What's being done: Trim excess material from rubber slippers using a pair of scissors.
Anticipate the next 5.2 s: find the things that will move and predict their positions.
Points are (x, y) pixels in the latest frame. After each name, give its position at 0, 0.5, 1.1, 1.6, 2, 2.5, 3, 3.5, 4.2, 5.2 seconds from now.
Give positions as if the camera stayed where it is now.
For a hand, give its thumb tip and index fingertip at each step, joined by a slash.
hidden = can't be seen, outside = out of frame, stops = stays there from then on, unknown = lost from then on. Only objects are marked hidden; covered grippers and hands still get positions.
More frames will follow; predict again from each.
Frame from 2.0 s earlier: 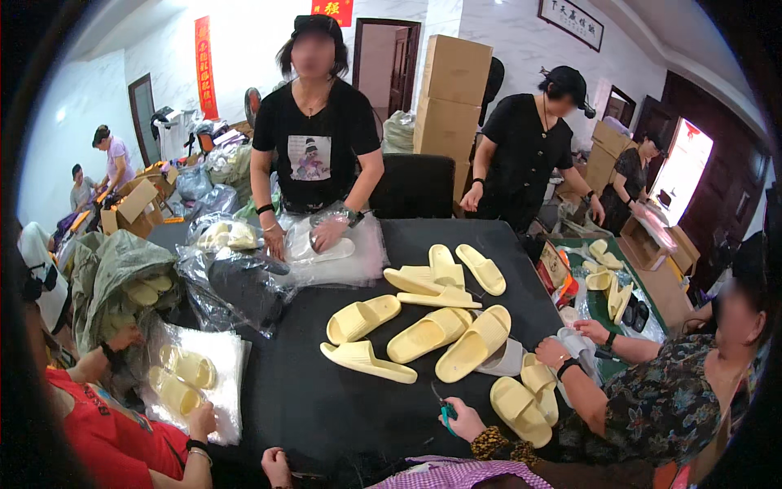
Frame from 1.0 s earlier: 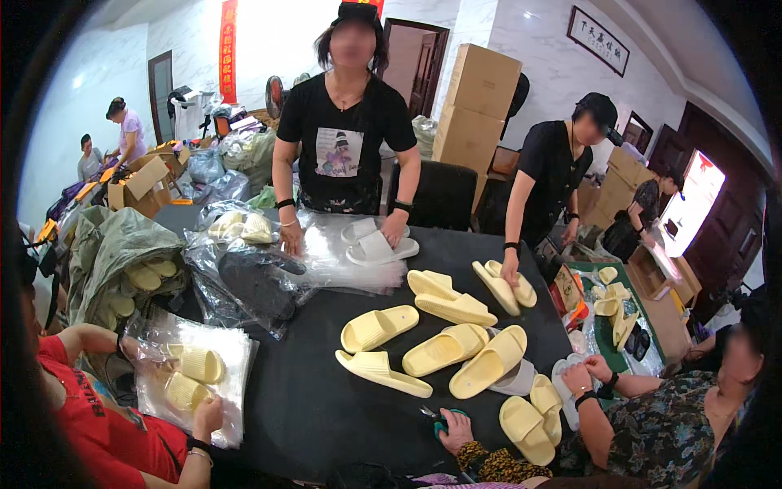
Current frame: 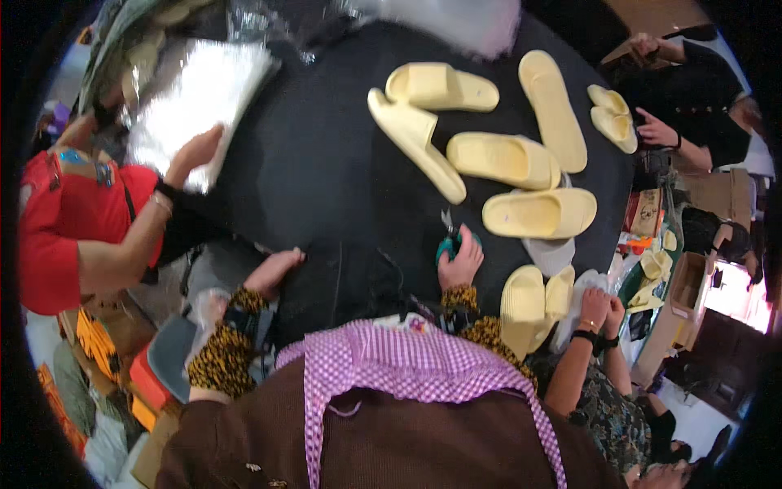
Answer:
teal-handled scissors: (450, 238) (453, 241) (450, 238) (452, 237) (447, 239) (446, 237) (447, 238) (446, 238) (449, 235) (484, 244)
left hand: (297, 246)/(305, 262) (304, 273)/(305, 269) (285, 250)/(277, 226) (262, 248)/(245, 201) (260, 251)/(241, 203) (259, 251)/(241, 201) (261, 248)/(243, 202) (260, 250)/(241, 202) (267, 248)/(243, 217) (316, 280)/(309, 279)
right hand: (446, 249)/(465, 225) (448, 247)/(466, 229) (445, 245)/(463, 226) (445, 245)/(463, 226) (442, 248)/(460, 227) (441, 248)/(458, 227) (442, 250)/(459, 228) (440, 251)/(458, 227) (446, 246)/(463, 225) (480, 248)/(493, 227)

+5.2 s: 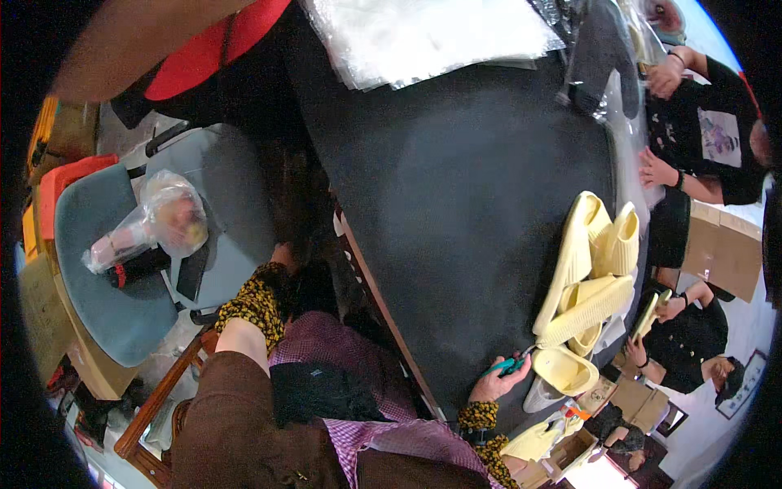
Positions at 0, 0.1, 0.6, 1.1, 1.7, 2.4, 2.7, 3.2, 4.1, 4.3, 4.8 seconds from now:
teal-handled scissors: (511, 363) (511, 364) (514, 376) (513, 376) (518, 375) (515, 378) (515, 379) (507, 368) (506, 349) stops
left hand: (304, 256)/(296, 248) (295, 249)/(286, 243) (287, 233)/(278, 229) (292, 221)/(282, 217) (293, 210)/(282, 211) (340, 129)/(332, 124) (373, 105)/(368, 102) (423, 92)/(418, 96) (343, 342)/(331, 342) (343, 338)/(327, 342) (392, 378)/(374, 367)
right hand: (504, 363)/(528, 356) (499, 362)/(527, 356) (505, 371)/(532, 368) (505, 369)/(531, 367) (508, 366)/(536, 367) (507, 371)/(535, 372) (506, 373)/(533, 371) (501, 365)/(527, 360) (493, 347)/(522, 346) (492, 349)/(520, 348) (489, 352)/(519, 347)

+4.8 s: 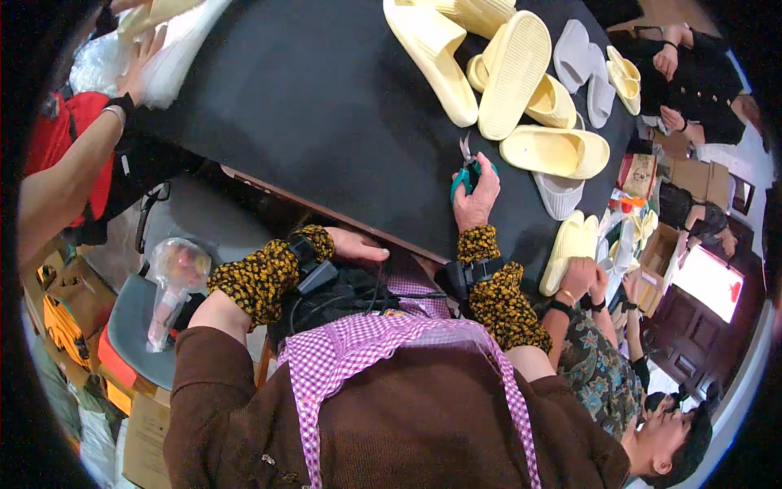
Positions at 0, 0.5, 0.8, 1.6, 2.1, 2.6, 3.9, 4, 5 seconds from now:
teal-handled scissors: (467, 167) (466, 166) (471, 168) (471, 169) (468, 168) (469, 178) (417, 206) (416, 205) (451, 188)
thin black cord: hidden hidden hidden (280, 258) (279, 262) (249, 244) (256, 183) (259, 184) (296, 157)
left hand: (386, 254)/(379, 256) (390, 259)/(387, 271) (392, 263)/(382, 270) (267, 261)/(276, 254) (279, 277)/(283, 270) (246, 281)/(248, 272) (254, 218)/(268, 189) (260, 217)/(273, 189) (303, 175)/(313, 168)
right hand: (460, 178)/(482, 154) (459, 176)/(481, 153) (464, 178)/(486, 156) (462, 178)/(483, 155) (461, 177)/(483, 154) (459, 185)/(482, 166) (407, 222)/(411, 192) (410, 220)/(414, 191) (444, 198)/(455, 177)

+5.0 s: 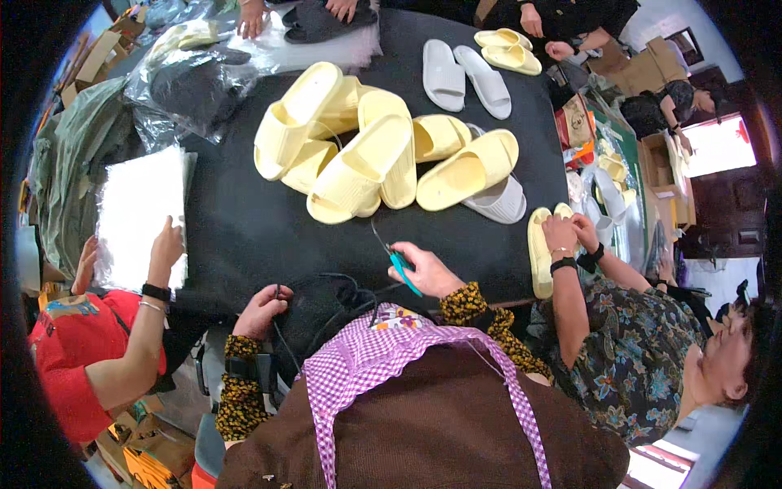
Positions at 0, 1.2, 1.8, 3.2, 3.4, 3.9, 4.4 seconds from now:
teal-handled scissors: (395, 259) (431, 248) (426, 247) (398, 232) (387, 233) (394, 223) (413, 229)
thin black cord: (277, 293) hidden (225, 219) stops
left hand: (285, 304)/(291, 296) (196, 243)/(201, 218) (257, 357)/(257, 354) (362, 152)/(359, 153) (364, 159)/(359, 162) (356, 184)/(352, 187) (282, 172)/(290, 180)
right hand: (391, 271)/(395, 249) (420, 253)/(426, 235) (417, 253)/(422, 235) (401, 249)/(384, 232) (391, 247)/(370, 233) (397, 225)/(383, 227) (411, 236)/(403, 232)

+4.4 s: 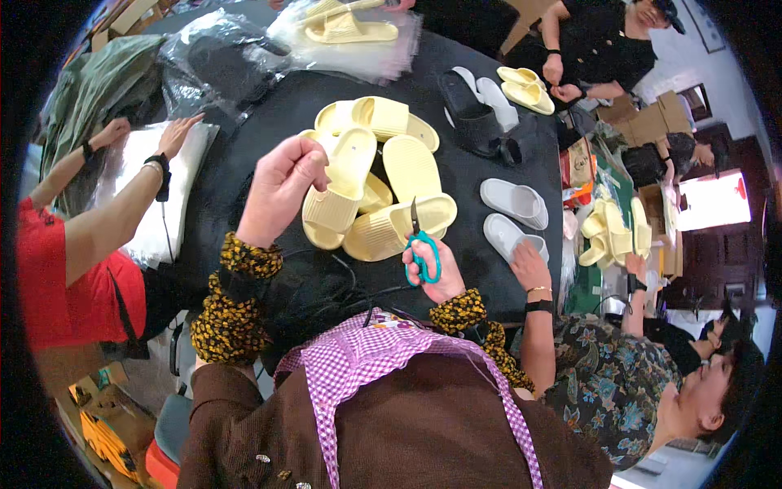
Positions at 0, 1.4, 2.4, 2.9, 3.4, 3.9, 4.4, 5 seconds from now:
teal-handled scissors: (418, 238) (421, 242) (422, 251) (445, 227) (410, 236) (411, 235) stops
yellow rubber slipper: (340, 187) (340, 187) (360, 182) (335, 98) (305, 124) (324, 139) (347, 158) (362, 170)
yellow rubber slipper: (397, 229) (397, 229) (410, 221) (341, 165) (393, 169) (406, 192) (390, 214) (386, 231)
left hand: (317, 156)/(321, 165) (237, 254)/(236, 249) (376, 226)/(387, 223) (332, 148)/(333, 131) (332, 171)/(321, 132) (342, 194)/(337, 155) (351, 212)/(348, 174) (357, 225)/(362, 191)
right hand: (415, 244)/(407, 240) (414, 248)/(413, 239) (412, 254)/(421, 239) (432, 239)/(443, 217) (398, 253)/(415, 221) (403, 250)/(417, 225) (405, 245)/(419, 218) (407, 245)/(420, 221)

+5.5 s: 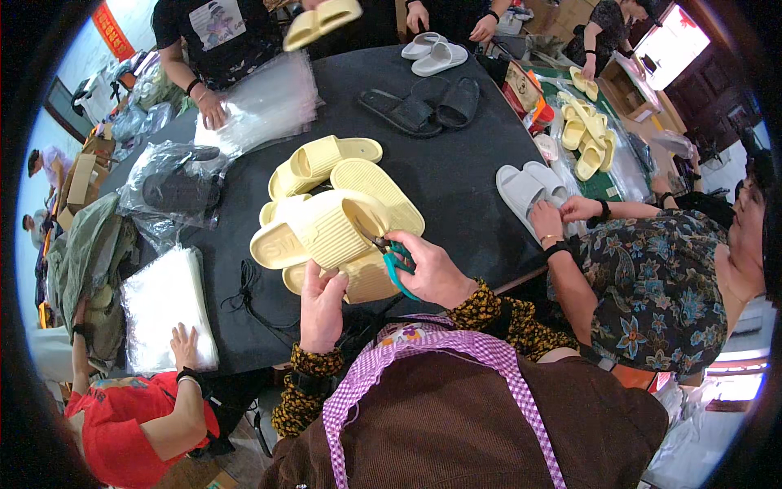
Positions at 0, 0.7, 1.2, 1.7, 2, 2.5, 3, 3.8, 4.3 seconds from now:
teal-handled scissors: (389, 251) (404, 226) (418, 224) (422, 238) (421, 239) (444, 234) (436, 239) (434, 240) (494, 233)
yellow rubber slipper: (320, 229) (325, 215) (351, 210) (380, 256) (371, 260) (384, 242) (374, 242) (371, 254) (451, 107)
yellow rubber slipper: (354, 278) (361, 275) (374, 177) (311, 231) (301, 246) (305, 241) (310, 239) (307, 252) (376, 151)
left hand: (343, 276)/(333, 246) (337, 263)/(332, 244) (319, 256)/(325, 230) (301, 265)/(301, 241) (279, 271)/(259, 252) (287, 259)/(270, 247) (278, 260)/(280, 256) (273, 260)/(284, 259) (330, 193)/(339, 184)
right hand: (389, 266)/(390, 236) (393, 243)/(405, 208) (411, 239)/(424, 207) (421, 248)/(426, 224) (419, 250)/(423, 226) (436, 242)/(445, 218) (428, 248)/(438, 222) (424, 253)/(431, 228) (479, 233)/(494, 213)

